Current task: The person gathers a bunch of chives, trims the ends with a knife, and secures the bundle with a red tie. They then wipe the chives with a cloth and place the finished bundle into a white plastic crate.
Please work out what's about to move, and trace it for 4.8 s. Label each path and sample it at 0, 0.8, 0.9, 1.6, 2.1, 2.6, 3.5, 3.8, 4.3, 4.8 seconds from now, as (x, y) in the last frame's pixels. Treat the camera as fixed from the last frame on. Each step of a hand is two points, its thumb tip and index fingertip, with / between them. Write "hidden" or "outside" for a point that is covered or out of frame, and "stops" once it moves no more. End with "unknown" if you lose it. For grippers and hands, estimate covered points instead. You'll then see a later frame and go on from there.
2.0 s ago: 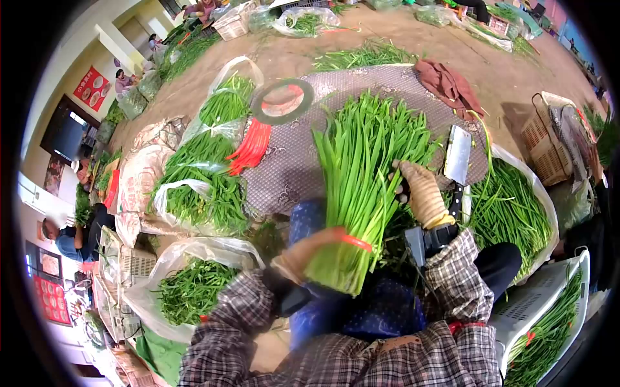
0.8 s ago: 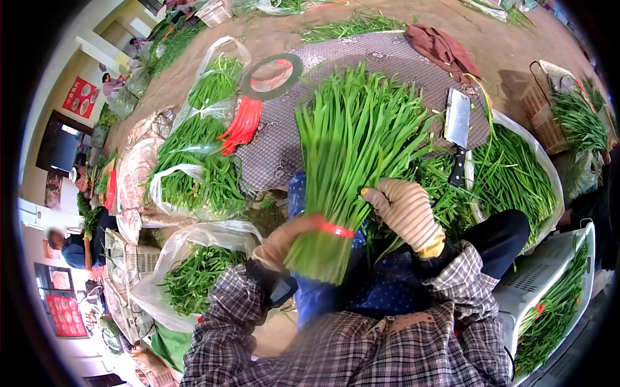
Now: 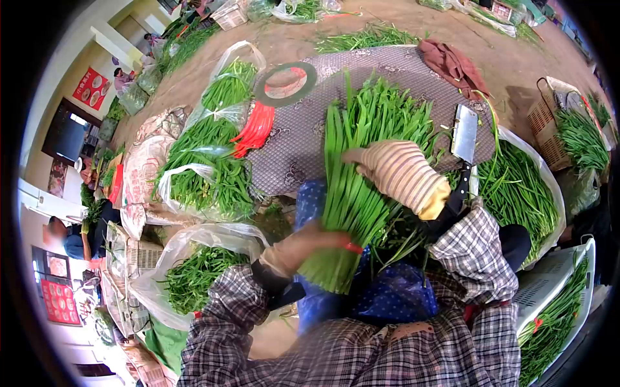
bunch of chives with red tie: (362, 184) (365, 180) (367, 180) (354, 168) (389, 162) (402, 136) (413, 144) (415, 147) (421, 129) (429, 157)
left hand: (348, 237)/(357, 215) (352, 244)/(359, 224) (350, 241)/(357, 223) (332, 217)/(357, 206) (387, 197)/(391, 185) (393, 174)/(395, 167) (388, 184)/(396, 172) (382, 176)/(390, 173) (389, 127)/(391, 120) (420, 178)/(428, 186)
right hand: (369, 167)/(351, 148) (380, 137)/(388, 136) (391, 130)/(403, 131) (444, 164)/(442, 163) (399, 181)/(406, 170) (425, 182)/(441, 157) (450, 170)/(452, 160) (446, 169)/(450, 159) (436, 202)/(406, 185) (451, 221)/(418, 213)

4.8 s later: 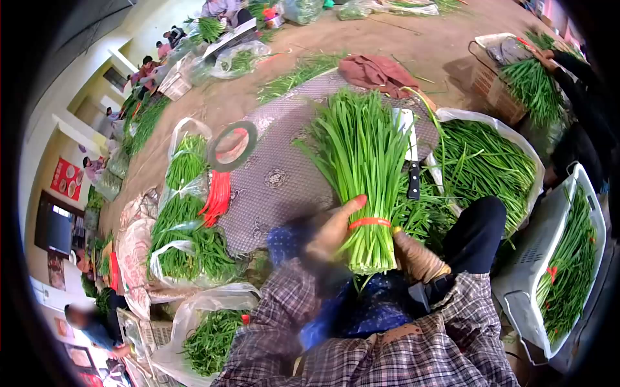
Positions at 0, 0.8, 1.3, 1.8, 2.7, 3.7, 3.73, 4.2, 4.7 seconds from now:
bunch of chives with red tie: (364, 174) (353, 174) (330, 152) (329, 157) (322, 184) (345, 182) (346, 182) (351, 178) (351, 177)
left hand: (361, 197)/(376, 199) (358, 190)/(368, 185) (358, 175)/(351, 165) (340, 174)/(340, 169) (343, 215)/(336, 205) (363, 211)/(359, 202) (364, 212)/(359, 202) (366, 220)/(356, 201) (367, 230)/(375, 214)
right hand: (402, 225)/(374, 228) (374, 173)/(372, 171) (367, 237)/(390, 225) (402, 259)/(406, 256) (363, 246)/(359, 227) (315, 183)/(319, 168) (318, 184)/(325, 174) (324, 160)/(330, 154) (310, 14)/(321, 2)

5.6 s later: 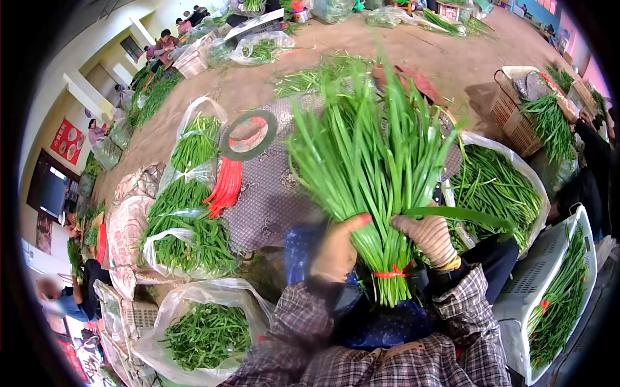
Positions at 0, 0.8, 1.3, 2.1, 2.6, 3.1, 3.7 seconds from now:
bunch of chives with red tie: (380, 189) (372, 196) (366, 197) (366, 196) (364, 199) (362, 200) (360, 194)
left hand: (364, 216)/(366, 203) (355, 227)/(362, 220) (362, 231)/(365, 227) (355, 230)/(360, 226) (357, 233)/(360, 224) (356, 226)/(362, 220) (360, 234)/(362, 223)
right hand: (391, 221)/(397, 206) (403, 217)/(417, 198) (364, 176)/(366, 162) (368, 190)/(365, 184) (370, 191)/(368, 185) (364, 175)/(363, 181) (348, 220)/(352, 203)

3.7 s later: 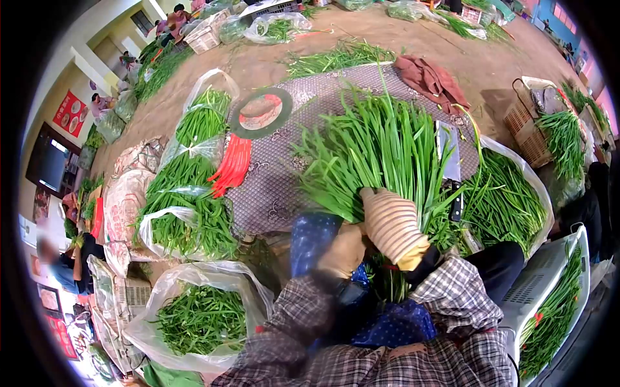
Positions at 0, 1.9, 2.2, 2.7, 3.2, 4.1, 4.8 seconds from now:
bunch of chives with red tie: (378, 186) (383, 190) (384, 191) (383, 187) (388, 189) (414, 193) (374, 225)
left hand: (373, 227)/(376, 215) (378, 240)/(398, 236) (407, 257)/(410, 248) (408, 254)/(406, 246) (406, 258)/(406, 246) (393, 214)/(407, 224) (364, 254)/(366, 234)
right hand: (365, 212)/(370, 194) (389, 155)/(387, 156) (401, 143)/(396, 151) (354, 57)/(362, 58) (366, 3)/(362, 9) (434, 253)/(400, 252) (377, 273)/(368, 260)

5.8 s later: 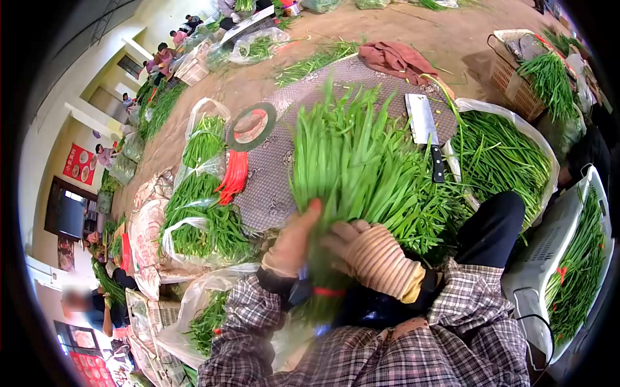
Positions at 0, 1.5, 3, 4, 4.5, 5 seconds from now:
bunch of chives with red tie: (344, 198) (339, 202) (342, 150) (338, 168) (336, 183) (343, 177)
reddish-brown cloth: (396, 61) (396, 61) (396, 61) (361, 124) (393, 116) (418, 81)
left hand: (316, 199)/(331, 199) (329, 207)/(328, 193) (324, 148)/(332, 135) (322, 164)/(330, 154) (325, 171)/(325, 168) (324, 174)/(322, 167)
right hand: (332, 266)/(323, 246) (342, 252)/(352, 234) (416, 122)/(420, 112) (336, 178)/(331, 167) (358, 149)/(354, 140) (383, 67)/(377, 57)

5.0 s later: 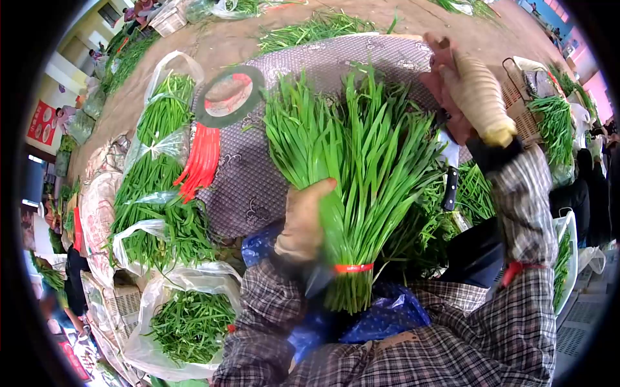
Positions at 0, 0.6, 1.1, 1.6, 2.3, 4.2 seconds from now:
reddish-brown cloth: (448, 89) (415, 130) (398, 139) (421, 131) (408, 140) (411, 120)
left hand: (328, 182)/(323, 168) (337, 182)/(329, 165) (339, 180)/(339, 164) (335, 183)/(333, 168) (363, 218)/(329, 176) (341, 214)/(326, 184)
right hand: (441, 71)/(433, 54) (389, 176)/(394, 166) (382, 214)/(383, 203) (410, 189)/(411, 176) (361, 200)/(357, 183) (396, 106)/(380, 102)

